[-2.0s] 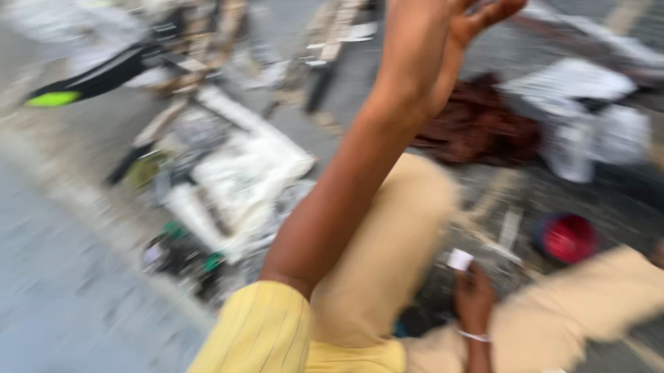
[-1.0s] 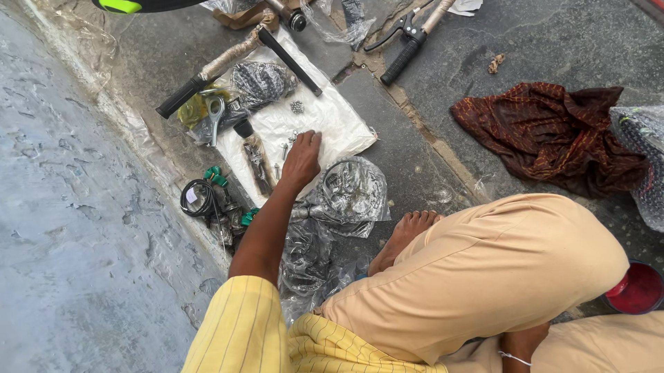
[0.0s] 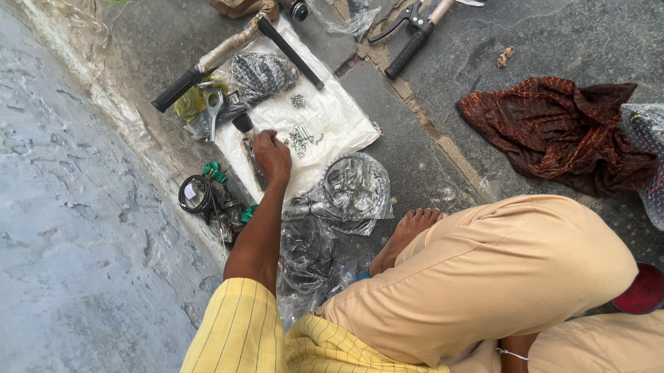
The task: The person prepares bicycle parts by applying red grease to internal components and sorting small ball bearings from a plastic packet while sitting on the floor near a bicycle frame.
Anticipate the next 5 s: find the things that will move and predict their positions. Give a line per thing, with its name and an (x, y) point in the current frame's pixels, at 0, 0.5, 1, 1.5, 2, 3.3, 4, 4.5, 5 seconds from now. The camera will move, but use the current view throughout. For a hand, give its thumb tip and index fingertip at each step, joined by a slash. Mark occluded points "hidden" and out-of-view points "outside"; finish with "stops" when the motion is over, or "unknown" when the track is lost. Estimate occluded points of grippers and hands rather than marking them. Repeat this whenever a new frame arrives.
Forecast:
handful of small steel ball bearings: (301, 140) hidden hidden hidden hidden hidden hidden (299, 154) hidden
left hand: (276, 140)/(276, 136) (296, 152)/(300, 133) (288, 149)/(287, 143) (296, 148)/(296, 144) (289, 143)/(285, 143) (310, 151)/(307, 147) (313, 147)/(311, 142) (295, 140)/(301, 140) (311, 148)/(309, 148)
right hand: (506, 295)/(526, 286) (505, 295)/(528, 284) (505, 297)/(531, 284) (502, 297)/(526, 283) (502, 297)/(525, 284) (498, 299)/(522, 286) (496, 296)/(519, 282) (498, 294)/(523, 281) (494, 287)/(519, 272)

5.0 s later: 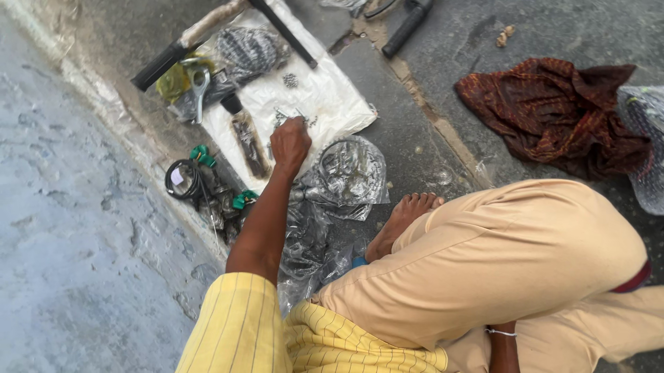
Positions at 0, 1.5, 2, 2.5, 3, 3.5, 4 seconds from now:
left hand: (303, 126)/(301, 126) (289, 128)/(290, 129) (297, 136)/(291, 138) (294, 128)/(292, 129) (316, 119)/(311, 122) (307, 117)/(309, 118) (312, 132)/(306, 131)
right hand: (486, 267)/(510, 253) (484, 269)/(505, 254) (489, 275)/(508, 263) (493, 281)/(509, 270) (494, 280)/(510, 270) (497, 281)/(513, 272) (497, 284)/(513, 276)

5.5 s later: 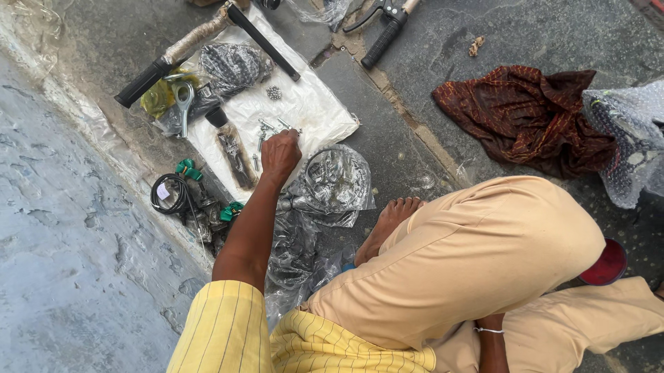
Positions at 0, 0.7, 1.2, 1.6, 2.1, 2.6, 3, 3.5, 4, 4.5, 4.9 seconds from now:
left hand: (290, 140)/(292, 140) (296, 135)/(291, 134) (296, 134)/(294, 135) (290, 126)/(291, 128) (296, 136)/(296, 138) (277, 127)/(277, 126) (294, 133)/(289, 137) (295, 131)/(293, 132) (292, 131)/(291, 128) (293, 139)/(294, 137) (290, 129)/(288, 129)

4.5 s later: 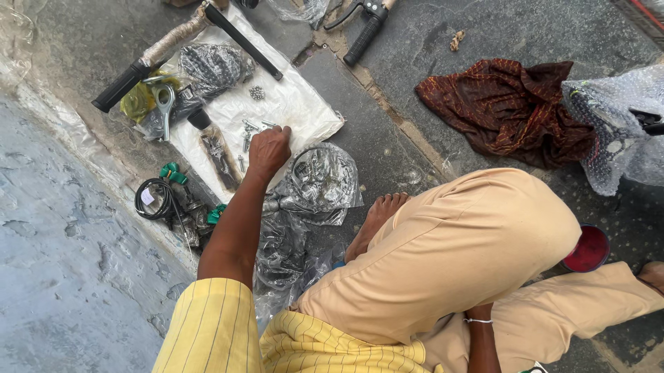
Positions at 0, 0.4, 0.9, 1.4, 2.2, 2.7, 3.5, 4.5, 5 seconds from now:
handful of small steel ball bearings: hidden hidden hidden hidden (384, 22) (458, 242) (479, 259) stops
left hand: (281, 138)/(281, 137) (276, 129)/(274, 129) (279, 141)/(278, 142) (275, 137)/(273, 136) outside (472, 231)/(473, 241) (472, 249)/(479, 251) (472, 244)/(479, 241) (503, 233)/(489, 248)
right hand: (474, 261)/(483, 255) (470, 257)/(479, 252) (470, 258)/(478, 254) (468, 256)/(475, 252) (481, 235)/(477, 229) (492, 243)/(477, 232) (499, 257)/(484, 242) (503, 260)/(488, 245) (501, 261)/(488, 248)

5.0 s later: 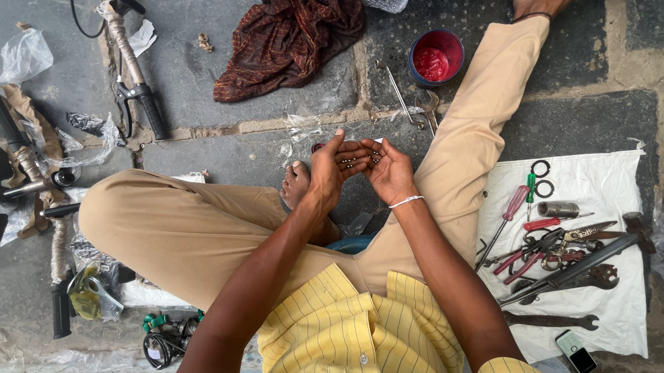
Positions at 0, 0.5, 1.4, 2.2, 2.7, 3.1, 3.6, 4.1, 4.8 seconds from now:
small greased bearing cup: hidden hidden hidden hidden hidden (356, 151) (335, 145) (337, 143) (334, 139)
handful of small steel ball bearings: (360, 161) (363, 161) (370, 159) (373, 156) (373, 150) (372, 146) (371, 139) (332, 141) (336, 138)
left hand: (339, 132)/(359, 145) (337, 132)/(362, 146) (350, 149)/(363, 145) (350, 158)/(360, 146) (298, 130)/(314, 136) (334, 141)/(342, 153) (323, 129)/(332, 143) (325, 127)/(337, 140) (321, 124)/(336, 137)
right hand: (386, 136)/(366, 142) (389, 137)/(368, 143) (395, 136)/(373, 141) (385, 140)/(370, 146) (360, 179)/(363, 166) (352, 159)/(359, 146) (354, 141)/(353, 137) (330, 142)/(325, 136) (347, 159)/(324, 138)

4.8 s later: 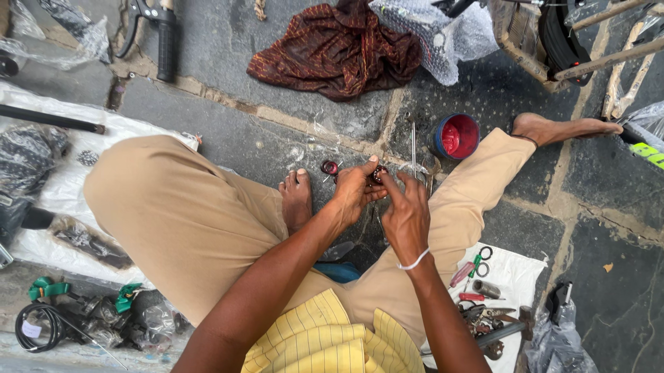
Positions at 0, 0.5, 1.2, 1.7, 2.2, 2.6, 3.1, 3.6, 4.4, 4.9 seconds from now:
dark red patterned rag: (335, 52) (335, 52) (335, 52) (335, 52) (335, 52) (335, 52) (335, 52) (338, 75) (348, 44) (283, 52)
small greased bearing cup: (378, 174) (375, 173) (373, 173) (371, 175) (372, 175) (367, 185) stops
handful of small steel ball bearings: (379, 174) (375, 173) (372, 173) (370, 177) (367, 181) (365, 184) (364, 185) (363, 186) (363, 186) hidden
left hand: (375, 157)/(381, 174) (373, 156)/(378, 172) (372, 155)/(375, 170) (370, 159)/(374, 172) (370, 159)/(374, 173) (361, 166)/(364, 181) (331, 155)/(335, 166) (305, 117)/(302, 127) (366, 46)/(363, 47) (278, 37)/outside
right hand: (397, 202)/(385, 174) (396, 210)/(384, 174) (390, 212)/(384, 172) (390, 211)/(381, 175) (373, 209)/(376, 175) (366, 195)/(396, 163) (347, 163)/(367, 139) (340, 100)/(345, 107) (359, 79)/(376, 51) (387, 186)/(404, 162)

